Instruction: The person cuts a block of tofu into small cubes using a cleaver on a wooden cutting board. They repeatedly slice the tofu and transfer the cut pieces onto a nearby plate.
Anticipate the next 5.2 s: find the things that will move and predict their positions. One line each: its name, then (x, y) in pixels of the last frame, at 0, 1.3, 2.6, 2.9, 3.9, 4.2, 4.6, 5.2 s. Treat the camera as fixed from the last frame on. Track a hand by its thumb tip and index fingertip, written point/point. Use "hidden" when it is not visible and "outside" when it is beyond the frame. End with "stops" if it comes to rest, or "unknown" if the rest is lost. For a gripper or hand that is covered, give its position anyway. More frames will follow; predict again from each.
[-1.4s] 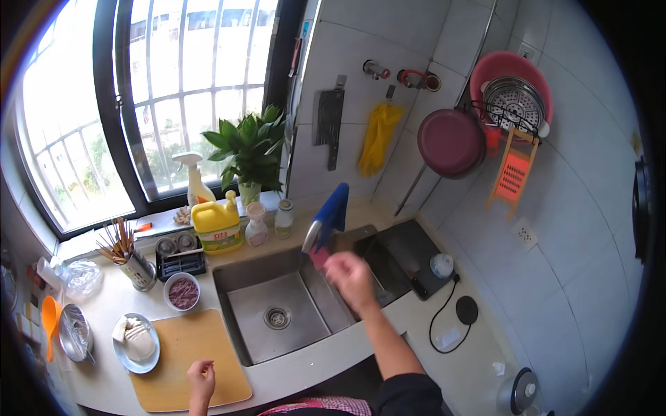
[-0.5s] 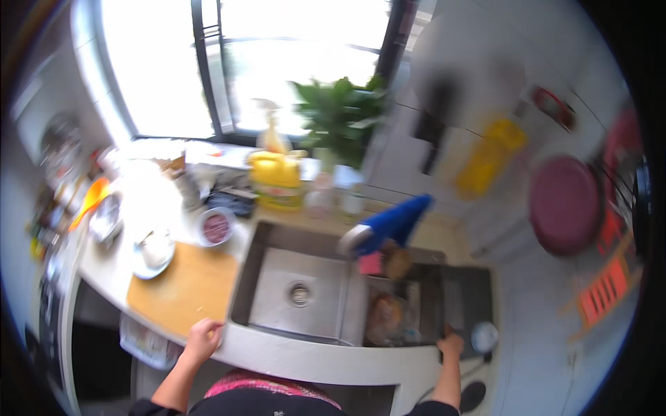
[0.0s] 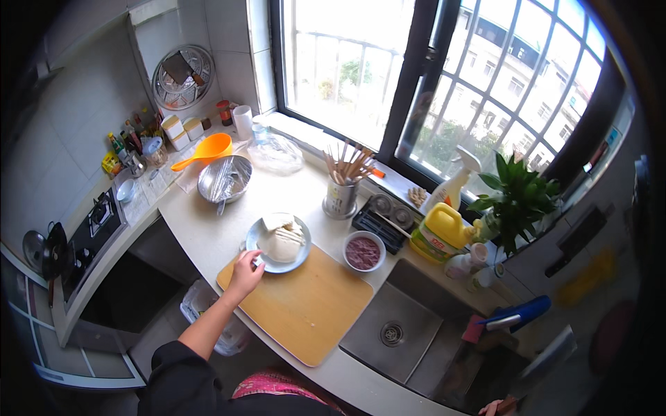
steel cleaver with dark handle: (541, 366) (368, 306) (346, 308) (353, 312) (337, 311) stops
smaller white tofu slab: (277, 220) (277, 218) (263, 217) (276, 251) (320, 298) stops
left hand: (263, 264)/(260, 253) (269, 225)/(279, 215) (251, 227)/(264, 217) (265, 263)/(282, 250) (310, 322)/(313, 311) (310, 321)/(311, 313) stops
right hand: (496, 401)/(504, 397) (354, 361)/(361, 360) (336, 358)/(342, 352) (338, 358)/(342, 355) (347, 349)/(347, 344) (341, 345)/(344, 338) (342, 352)/(343, 347) (339, 353)/(340, 347)

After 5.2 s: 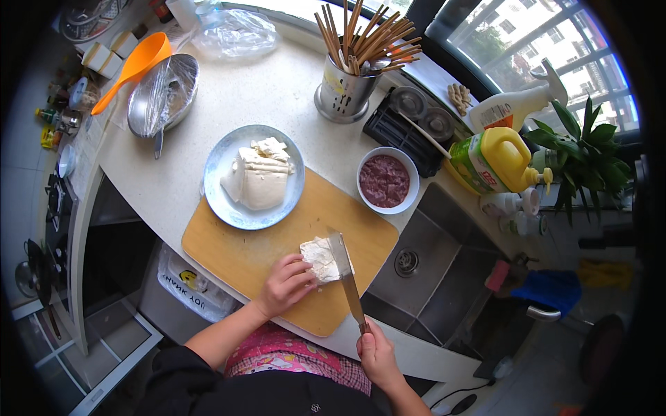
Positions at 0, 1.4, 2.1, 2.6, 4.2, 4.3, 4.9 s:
steel cleaver with dark handle: (348, 277) (325, 282) (348, 283) (377, 293) (348, 278) stops
smaller white tofu slab: (324, 260) (326, 261) (323, 265) (338, 274) (337, 262) (336, 262) (330, 264)
left hand: (312, 285)/(312, 275) (309, 280)/(307, 275) (304, 278)/(325, 255) (319, 287)/(353, 267) (320, 284)/(329, 263) (318, 284)/(327, 263) (315, 281)/(320, 263)
right hand: (361, 334)/(360, 318) (340, 338)/(341, 325) (359, 343)/(355, 326) (376, 346)/(368, 333) (344, 329)/(345, 317) (345, 331)/(346, 319) (343, 325)/(344, 313)

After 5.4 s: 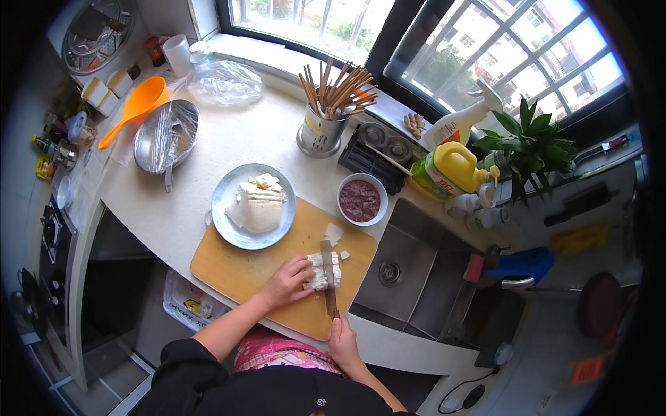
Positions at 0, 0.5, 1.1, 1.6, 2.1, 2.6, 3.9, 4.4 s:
steel cleaver with dark handle: (329, 279) (323, 279) (321, 277) (323, 277) (327, 271) (306, 255) (276, 212) (268, 204)
large white tofu block: (256, 209) (256, 209) (256, 209) (262, 211) (262, 209) (263, 209) (242, 184) (238, 200)
left hand: (309, 290)/(311, 274) (309, 287)/(305, 274) (283, 276)/(278, 269) (254, 233)/(269, 195) (256, 230)/(271, 194) (255, 227)/(268, 196) (233, 201)/(241, 169) (219, 194)/(241, 181)
right hand: (336, 319)/(332, 313) (331, 318)/(326, 320) (327, 317)/(322, 318) (332, 321)/(324, 318) (335, 318)/(325, 315) (322, 293)/(311, 303) (295, 232)/(287, 254) (292, 237)/(281, 257)

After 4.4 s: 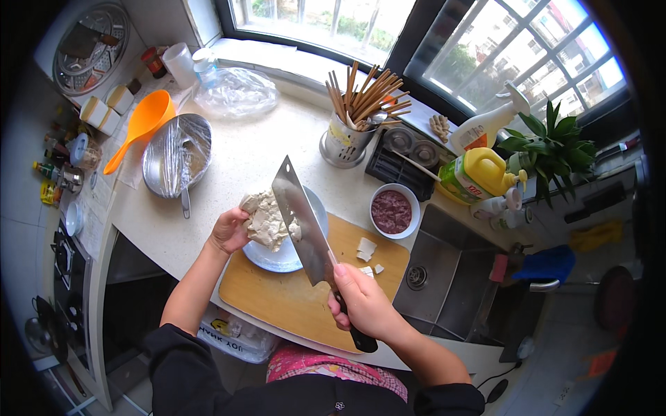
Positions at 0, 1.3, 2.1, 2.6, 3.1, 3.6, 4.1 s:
steel cleaver with dark handle: (307, 231) (366, 285) (368, 287) stops
large white tofu block: (266, 219) (263, 301) (285, 295) (280, 294) (279, 297) stops
left hand: (245, 215)/(266, 198) (250, 303)/(259, 279) (272, 290)/(286, 284) (262, 290)/(270, 288) (276, 313)/(269, 298) (276, 321)/(272, 306) (256, 315)/(264, 311)
right hand: (337, 266)/(324, 285) (401, 314)/(382, 326) (401, 315)/(385, 326) (401, 315)/(385, 326) (400, 315)/(386, 329) (402, 316)/(386, 329) (402, 314)/(392, 329)

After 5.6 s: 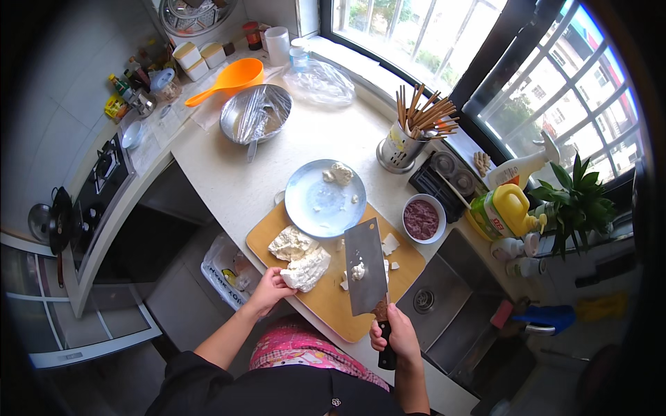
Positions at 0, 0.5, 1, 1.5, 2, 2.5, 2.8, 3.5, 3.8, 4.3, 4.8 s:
steel cleaver with dark handle: (367, 274) (364, 278) (343, 213) (365, 212) (382, 230) (406, 263) (416, 277) (365, 320) (359, 327) stops
small white tofu chunk: (341, 173) (341, 173) (341, 173) (341, 173) (344, 175) (334, 175) (341, 235) (350, 308) stops
left hand: (295, 290)/(289, 271) (270, 267)/(271, 265) (336, 218)/(341, 209) (306, 204)/(315, 200) (334, 183)/(348, 171) (335, 184)/(341, 178) (340, 246)/(343, 243) (341, 320)/(342, 304) (341, 318)/(340, 306) (339, 317)/(338, 309) (339, 313)/(339, 308)
right hand: (391, 303)/(378, 315) (388, 309)/(374, 319) (360, 244)/(346, 251) (385, 239)/(367, 264) (398, 263)/(378, 280) (417, 304)/(398, 311) (429, 314)/(404, 333) (371, 365)/(369, 356) (369, 363)/(369, 354) (373, 362)/(371, 353) (375, 365)/(372, 356)

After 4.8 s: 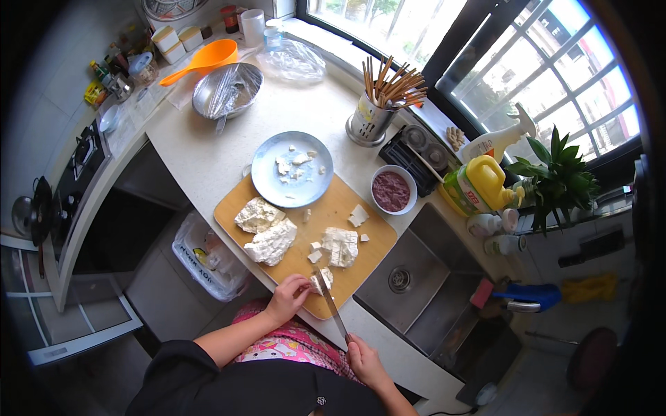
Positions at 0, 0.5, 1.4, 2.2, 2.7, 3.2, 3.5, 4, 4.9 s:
steel cleaver with dark handle: (330, 302) (328, 307) (336, 304) (330, 302) (344, 290) (328, 216) (327, 198) (314, 184) (310, 194)
left hand: (309, 290)/(308, 284) (310, 290)/(310, 286) (317, 292)/(314, 273) (309, 286)/(310, 282) (316, 294)/(338, 282) (284, 189)/(294, 174) (297, 172)/(297, 169) (296, 171)/(295, 168) (265, 164)/(282, 144)
right hand: (348, 344)/(346, 335) (345, 344)/(344, 332) (349, 346)/(347, 334) (345, 341)/(344, 329) (368, 319)/(352, 343) (349, 246)/(333, 271) (338, 229)/(325, 245) (328, 209)/(329, 227) (320, 240)/(325, 231)

